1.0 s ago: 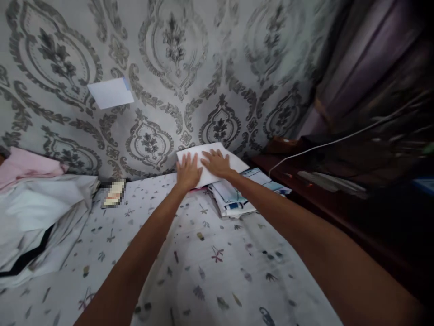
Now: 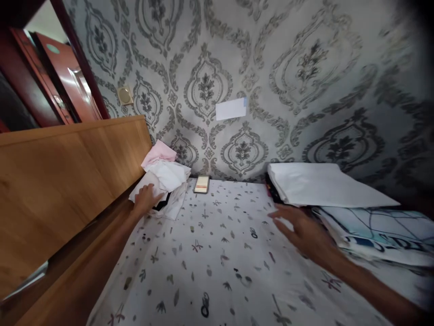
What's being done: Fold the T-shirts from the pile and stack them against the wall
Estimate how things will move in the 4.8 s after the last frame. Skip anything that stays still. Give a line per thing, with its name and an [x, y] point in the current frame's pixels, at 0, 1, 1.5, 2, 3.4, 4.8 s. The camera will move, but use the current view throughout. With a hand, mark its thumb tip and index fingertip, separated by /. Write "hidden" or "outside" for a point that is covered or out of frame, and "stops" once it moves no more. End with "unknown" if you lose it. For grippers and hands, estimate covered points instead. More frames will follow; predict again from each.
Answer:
white T-shirt with dark zigzag stripes: [165, 177] [157, 177] [126, 176] [129, 224] [239, 304] [238, 294]
left hand: [160, 192]/[154, 185] [138, 174]/[138, 177] [52, 116]/[53, 128] unknown
right hand: [273, 218]/[267, 217] [166, 191]/[166, 179] [157, 188]/[155, 180] [87, 204]/[104, 179] unknown

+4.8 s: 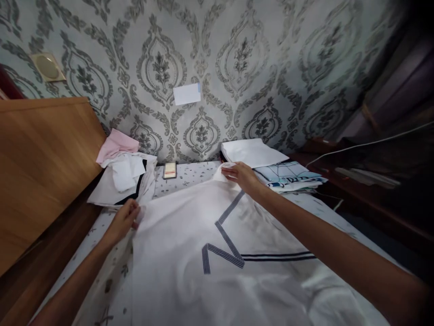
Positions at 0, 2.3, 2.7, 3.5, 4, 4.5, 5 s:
white T-shirt with dark zigzag stripes: [214, 249] [216, 261] [210, 254] [228, 250] [243, 261] [236, 267] [242, 281]
left hand: [143, 208]/[139, 212] [133, 301]/[135, 305] [239, 194]/[241, 194] [267, 199]/[270, 193] [240, 297]/[234, 299] outside outside
right hand: [229, 166]/[232, 166] outside [334, 283]/[332, 289] [331, 255]/[324, 243] outside outside outside

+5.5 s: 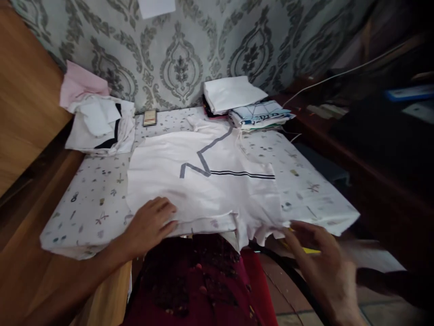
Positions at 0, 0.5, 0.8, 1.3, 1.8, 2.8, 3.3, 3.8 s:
left hand: [175, 220]/[176, 218] [143, 219]/[155, 218] [139, 231]/[147, 233] [134, 166]/[129, 167] [127, 164]/[127, 164] [143, 135]/[145, 138] [148, 136]/[151, 135] [153, 138]/[155, 136]
right hand: [274, 228]/[277, 223] [208, 214]/[201, 216] [206, 223]/[203, 228] [230, 204]/[231, 211] [189, 219]/[180, 214] [200, 115]/[196, 112] [201, 118]/[198, 114] [196, 114]/[198, 114]

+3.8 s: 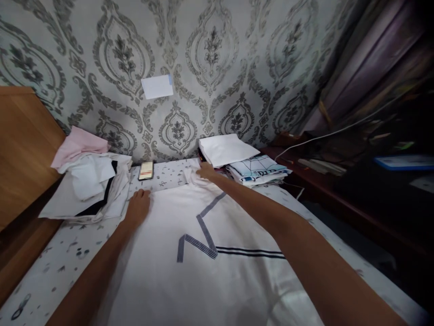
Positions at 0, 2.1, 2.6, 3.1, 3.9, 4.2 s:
white T-shirt with dark zigzag stripes: [197, 252] [199, 270] [197, 267] [195, 267] [198, 270] [198, 275]
left hand: [147, 198]/[149, 194] [119, 242]/[118, 238] [130, 221]/[120, 226] [118, 220]/[109, 223] [132, 229]/[130, 236] [131, 242]/[132, 241]
right hand: [194, 170]/[196, 169] [235, 190]/[235, 193] [236, 189]/[235, 193] [238, 189]/[235, 191] [227, 220]/[224, 219] [236, 220]/[229, 220]

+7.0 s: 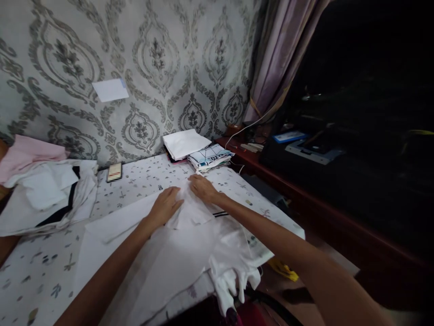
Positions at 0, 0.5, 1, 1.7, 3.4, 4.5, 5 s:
white T-shirt with dark zigzag stripes: [170, 235] [171, 234] [164, 244] [159, 245] [158, 226] [158, 228] [158, 230]
left hand: [182, 201]/[181, 192] [175, 208]/[168, 193] [114, 236]/[110, 221] [135, 325]/[137, 314] [108, 263]/[109, 258] [103, 279]/[101, 271] [156, 285]/[163, 253]
right hand: [192, 185]/[189, 183] [188, 184]/[188, 177] [188, 185]/[186, 178] [244, 253]/[250, 253] [231, 211]/[227, 206] [229, 212]/[228, 211] [188, 219]/[184, 204]

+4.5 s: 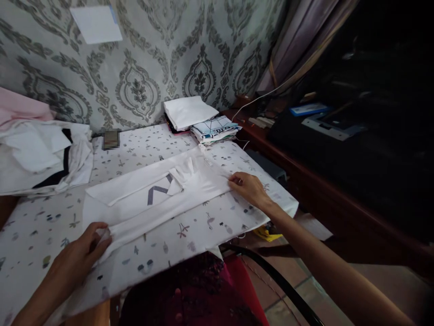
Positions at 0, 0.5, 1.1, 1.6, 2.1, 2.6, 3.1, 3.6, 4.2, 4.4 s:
left hand: [110, 235]/[107, 229] [160, 241]/[166, 216] [120, 232]/[116, 234] [116, 226]/[108, 232] [107, 246]/[96, 253] [96, 246]/[98, 239] [145, 231]/[145, 204] [147, 232]/[145, 206] [111, 224]/[105, 230] [110, 224]/[107, 229]
right hand: [231, 183]/[230, 182] [190, 188]/[186, 174] [219, 181]/[217, 172] [223, 180]/[219, 177] [222, 181]/[219, 179] [221, 181]/[219, 180] [187, 172]/[182, 164] [173, 176]/[171, 166] [179, 171]/[175, 168] [180, 168]/[177, 167]

